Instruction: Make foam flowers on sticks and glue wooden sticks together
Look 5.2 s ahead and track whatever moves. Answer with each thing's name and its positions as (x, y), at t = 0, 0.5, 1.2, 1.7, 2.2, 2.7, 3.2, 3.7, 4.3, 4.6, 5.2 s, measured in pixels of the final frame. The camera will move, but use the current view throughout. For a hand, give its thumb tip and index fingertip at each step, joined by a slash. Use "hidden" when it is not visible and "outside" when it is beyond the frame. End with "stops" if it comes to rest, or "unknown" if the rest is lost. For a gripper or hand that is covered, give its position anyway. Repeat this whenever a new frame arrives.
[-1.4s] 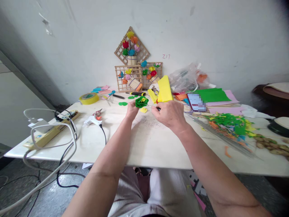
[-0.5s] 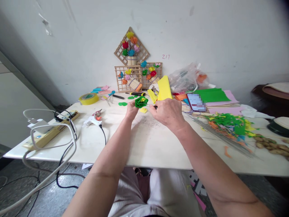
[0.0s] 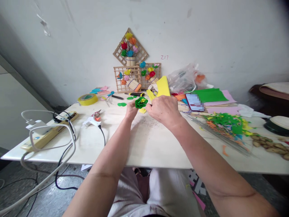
black-handled scissors: (149, 105) hidden hidden (155, 87) (153, 107) (151, 108) hidden hidden hidden hidden (154, 111)
left hand: (143, 104)/(142, 104) (142, 103)/(141, 103) (140, 102)/(138, 104) (139, 101)/(138, 101) (138, 102)/(138, 101) (143, 103)/(141, 103) (143, 105)/(143, 105) (142, 107)/(143, 108) (143, 108)/(142, 109) (142, 108)/(142, 110) (143, 105)/(141, 102)
right hand: (151, 103)/(154, 104) (145, 99)/(148, 98) (144, 101)/(147, 102) (154, 84)/(159, 89) (153, 108)/(156, 110) (151, 109)/(155, 109) (146, 105)/(143, 100) (146, 106)/(144, 103) (147, 106)/(145, 105) (148, 106)/(145, 105) (157, 109)/(156, 107)

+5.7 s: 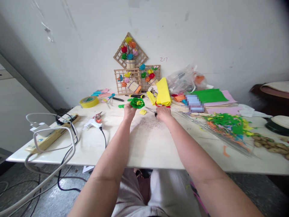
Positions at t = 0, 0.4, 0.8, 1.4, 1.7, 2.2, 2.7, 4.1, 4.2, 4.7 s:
black-handled scissors: (154, 113) (158, 110) (158, 104) (154, 110) stops
left hand: (141, 104)/(138, 105) (139, 104)/(137, 104) (134, 104)/(133, 105) (132, 104)/(132, 105) (132, 105)/(132, 104) (131, 105)/(132, 104) (131, 105)/(132, 104) (133, 106)/(133, 105) stops
right hand: (159, 115)/(157, 112) (159, 113)/(157, 110) (156, 106)/(153, 102) (155, 114)/(151, 111) (153, 114)/(150, 111) (151, 113)/(150, 112) (152, 112)/(151, 112) (152, 114)/(151, 112) (151, 114)/(151, 112) (152, 113)/(154, 114)

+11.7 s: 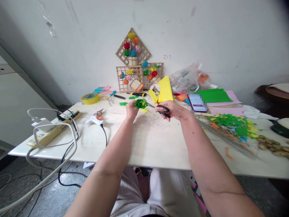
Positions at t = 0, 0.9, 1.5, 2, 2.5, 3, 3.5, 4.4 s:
green foam flower with yellow center: (141, 104) (140, 102) (141, 103) (141, 103) (142, 103) (142, 103) (136, 101) (136, 101)
black-handled scissors: (159, 109) (162, 108) (156, 111) (155, 111) (155, 111) (154, 110) (158, 111) (152, 104)
right hand: (154, 109)/(157, 112) (160, 108)/(163, 112) (151, 115)/(157, 115) (148, 114)/(156, 115) (148, 114)/(152, 116) (147, 115)/(154, 115) (152, 115)/(155, 116) (145, 105)/(155, 107)

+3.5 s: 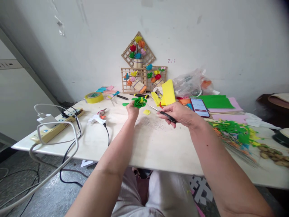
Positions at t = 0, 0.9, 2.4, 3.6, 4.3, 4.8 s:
black-handled scissors: (163, 113) (158, 106) (164, 105) (162, 106) (159, 105) (158, 104)
right hand: (157, 117)/(159, 119) (150, 107)/(159, 110) (158, 109)/(162, 110) (162, 111)/(163, 111) (162, 108)/(165, 108) (161, 107)/(163, 105)

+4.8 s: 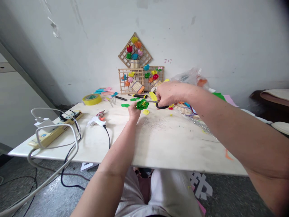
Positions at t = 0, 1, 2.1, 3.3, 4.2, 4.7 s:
right hand: (160, 106)/(162, 105) (158, 110)/(161, 109) (160, 110)/(161, 109) (148, 104)/(145, 99) (148, 107)/(145, 109) (149, 107)/(146, 109)

